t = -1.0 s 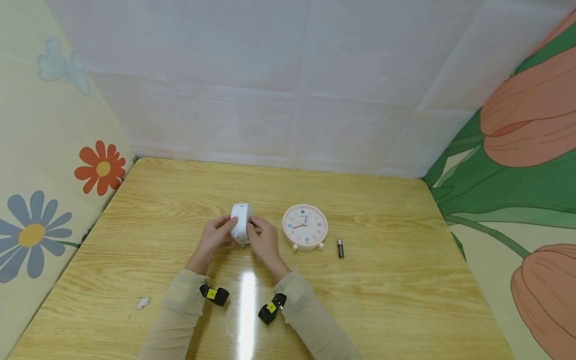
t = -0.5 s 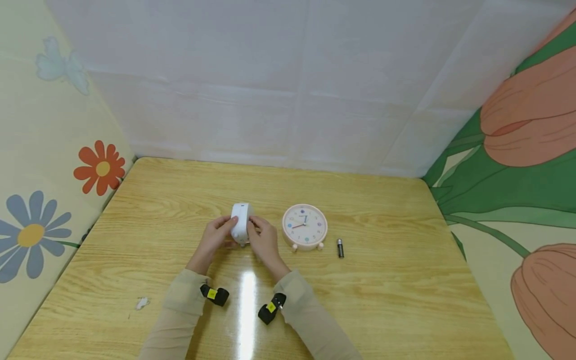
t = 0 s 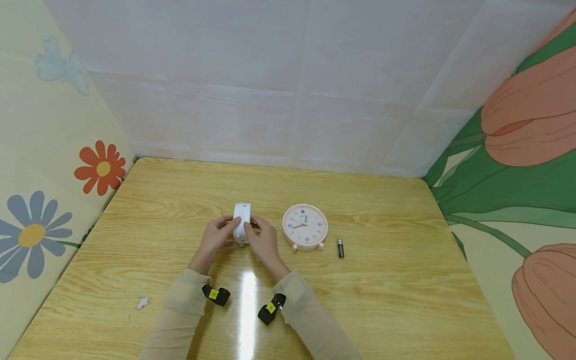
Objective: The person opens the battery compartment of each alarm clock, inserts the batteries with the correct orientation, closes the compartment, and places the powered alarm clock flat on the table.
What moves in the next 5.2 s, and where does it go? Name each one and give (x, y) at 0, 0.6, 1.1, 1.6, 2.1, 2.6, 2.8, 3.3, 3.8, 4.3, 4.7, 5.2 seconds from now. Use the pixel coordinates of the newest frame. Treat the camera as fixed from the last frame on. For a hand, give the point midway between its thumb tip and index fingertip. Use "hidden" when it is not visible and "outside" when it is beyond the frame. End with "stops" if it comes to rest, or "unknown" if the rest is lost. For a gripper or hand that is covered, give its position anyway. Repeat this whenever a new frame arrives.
right hand: (247, 221) (249, 221) (249, 221) (249, 222) (251, 221) (252, 221) (254, 221) (251, 220) (254, 217) (256, 218) (258, 220) (260, 224)

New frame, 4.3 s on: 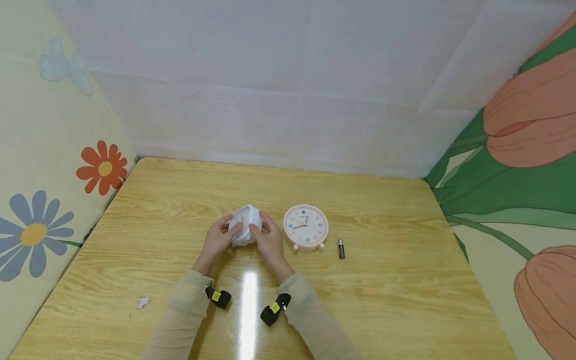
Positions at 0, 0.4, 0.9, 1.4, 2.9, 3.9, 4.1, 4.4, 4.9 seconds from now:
left hand: (237, 221) (236, 222) (234, 222) (234, 223) (234, 223) (229, 224) (230, 227) (235, 233) (244, 236)
right hand: (256, 218) (258, 220) (260, 224) (261, 226) (261, 228) (260, 237) (264, 237) (269, 239) (285, 240)

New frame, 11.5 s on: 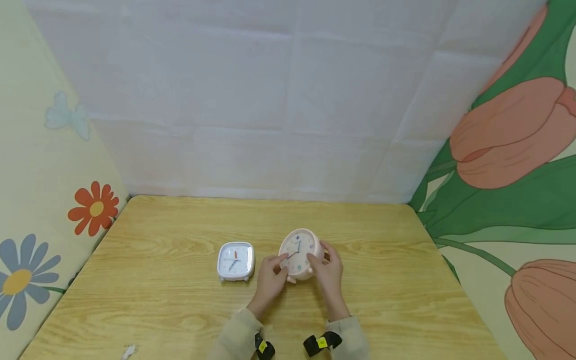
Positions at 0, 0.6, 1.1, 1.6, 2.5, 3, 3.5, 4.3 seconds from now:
left hand: (289, 264) (291, 261) (291, 261) (294, 263) (294, 255) (297, 254) (296, 250) (293, 247)
right hand: (318, 250) (320, 246) (315, 246) (309, 248) (303, 249) (310, 249) (308, 246) (305, 245)

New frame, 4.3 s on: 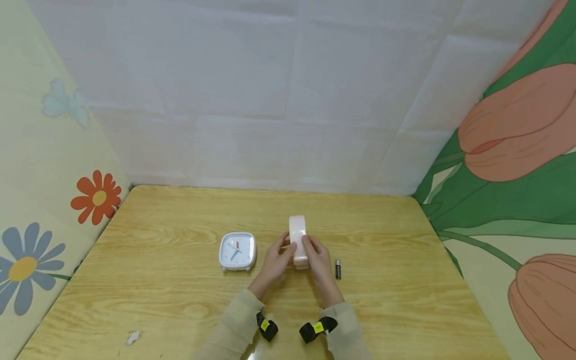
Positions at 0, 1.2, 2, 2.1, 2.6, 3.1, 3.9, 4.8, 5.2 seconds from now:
left hand: (294, 239) (285, 237) (281, 238) (280, 238) (279, 240) (280, 240) (283, 246) stops
right hand: (307, 237) (305, 241) (306, 243) (306, 243) (307, 244) (307, 245) (305, 247) (301, 251) (300, 252)

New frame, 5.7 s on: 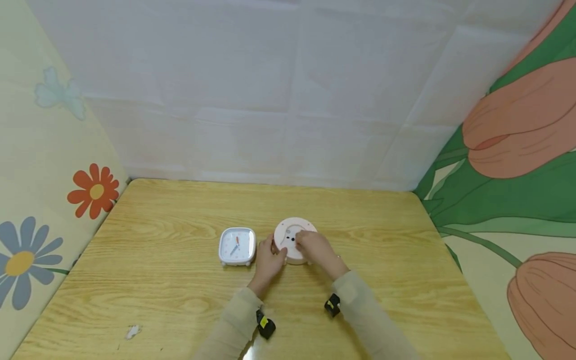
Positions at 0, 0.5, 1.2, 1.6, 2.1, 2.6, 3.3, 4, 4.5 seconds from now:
pink battery cover: (293, 248) (293, 248) (293, 250) (293, 251) (295, 241) (300, 240) (310, 236) (324, 232) (338, 232)
right hand: (299, 247) (298, 248) (300, 247) (300, 246) (304, 247) (303, 241) (314, 236) (330, 233) (344, 234)

